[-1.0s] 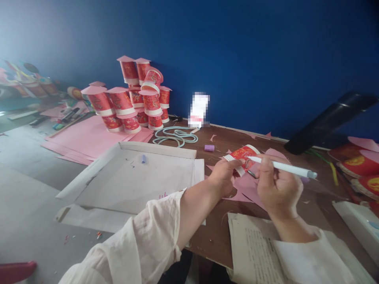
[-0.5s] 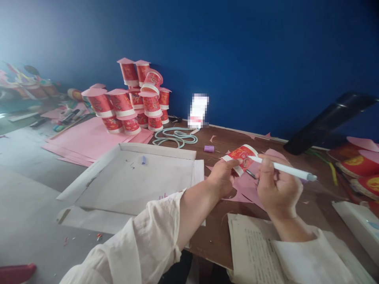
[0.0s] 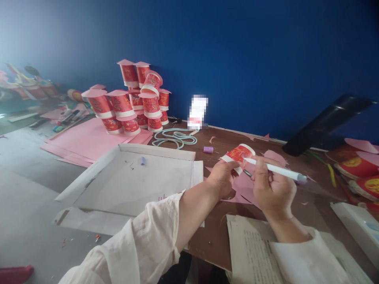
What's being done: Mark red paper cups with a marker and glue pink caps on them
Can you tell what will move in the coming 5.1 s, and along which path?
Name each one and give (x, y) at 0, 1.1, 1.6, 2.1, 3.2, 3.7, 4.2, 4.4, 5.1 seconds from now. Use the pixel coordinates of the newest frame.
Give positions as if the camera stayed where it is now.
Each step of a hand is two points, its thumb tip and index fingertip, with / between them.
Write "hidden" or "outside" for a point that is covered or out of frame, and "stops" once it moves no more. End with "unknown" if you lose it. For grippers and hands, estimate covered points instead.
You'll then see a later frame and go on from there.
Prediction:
white marker pen: (275, 169) (274, 169) (273, 168) (277, 168) (283, 168) (278, 168) (278, 167) (279, 168) (281, 168)
left hand: (243, 163)/(239, 155) (249, 165)/(245, 159) stops

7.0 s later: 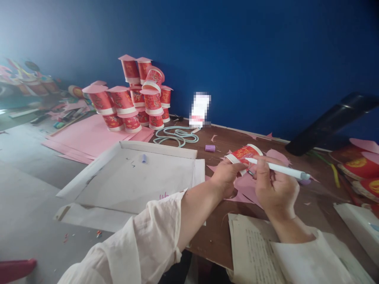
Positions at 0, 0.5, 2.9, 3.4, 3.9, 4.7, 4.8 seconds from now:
red paper cup: (245, 157) hidden (255, 162) (256, 162) (247, 154) stops
white marker pen: (277, 167) (276, 167) (287, 169) (289, 168) (292, 168) (280, 170) (279, 169)
right hand: (258, 162)/(253, 159) (261, 162)/(253, 159) (273, 154)/(260, 154) unknown

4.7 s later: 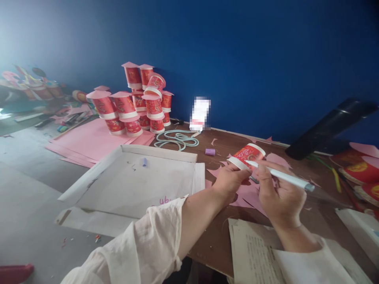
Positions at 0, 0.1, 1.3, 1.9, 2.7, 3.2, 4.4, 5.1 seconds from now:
white marker pen: (280, 174) (278, 174) (287, 172) (289, 172) (293, 171) (294, 171) (299, 171) (295, 171)
left hand: (255, 170)/(254, 169) (254, 170)/(254, 169) (255, 169)/(251, 168) (254, 169)/(250, 167) (252, 168)/(247, 167) (253, 170)/(248, 168) (253, 173)/(250, 169) (252, 178)/(255, 178)
right hand: (260, 169)/(256, 162) (258, 168)/(255, 162) (268, 165)/(264, 160) (269, 165)/(265, 160) (274, 163)/(269, 162) (274, 163)/(269, 157) (280, 163)/(274, 157) (276, 163)/(271, 158)

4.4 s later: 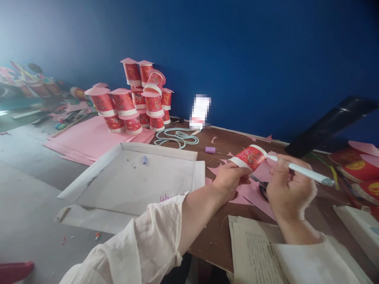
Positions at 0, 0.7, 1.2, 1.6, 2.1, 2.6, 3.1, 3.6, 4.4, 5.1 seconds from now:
white marker pen: (299, 169) (295, 169) (297, 168) (294, 168) (291, 167) (287, 167) (299, 168) stops
left hand: (253, 170)/(250, 167) (253, 176)/(256, 175) (253, 176)/(255, 174) (252, 175)/(254, 175) (254, 176)/(256, 175) (254, 177)/(258, 176) (253, 177)/(255, 176) (248, 166)/(244, 163) stops

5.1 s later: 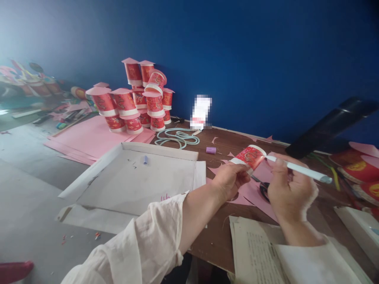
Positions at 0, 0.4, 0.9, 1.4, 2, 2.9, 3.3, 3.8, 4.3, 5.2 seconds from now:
white marker pen: (298, 168) (301, 169) (294, 169) (295, 169) (298, 168) (296, 169) (290, 168) (291, 168) (282, 169) (286, 168)
left hand: (249, 165)/(245, 165) (245, 162)/(244, 164) (246, 162)/(246, 164) (246, 163)/(245, 165) (244, 162)/(241, 164) (240, 160)/(241, 160) (241, 160)/(241, 160) (243, 160)/(240, 162) stops
right hand: (279, 160)/(272, 155) (282, 162)/(277, 155) (276, 161)/(271, 155) (276, 161)/(271, 155) (277, 161)/(272, 157) (276, 162)/(270, 156) (272, 163)/(267, 158) (272, 162)/(266, 158) (265, 164)/(259, 159) (268, 162)/(263, 157)

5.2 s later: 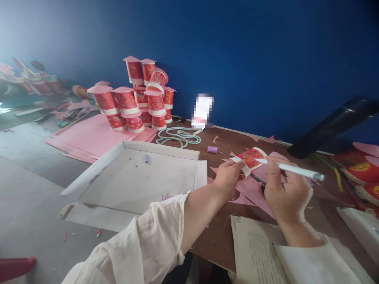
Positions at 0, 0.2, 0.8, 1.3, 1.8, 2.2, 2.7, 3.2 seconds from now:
right hand: (271, 162)/(265, 157) (268, 162)/(262, 157) (265, 164)/(260, 161) (275, 162)/(269, 157) (271, 161)/(266, 158) (275, 161)/(270, 157) (276, 161)/(271, 155) (277, 160)/(272, 155)

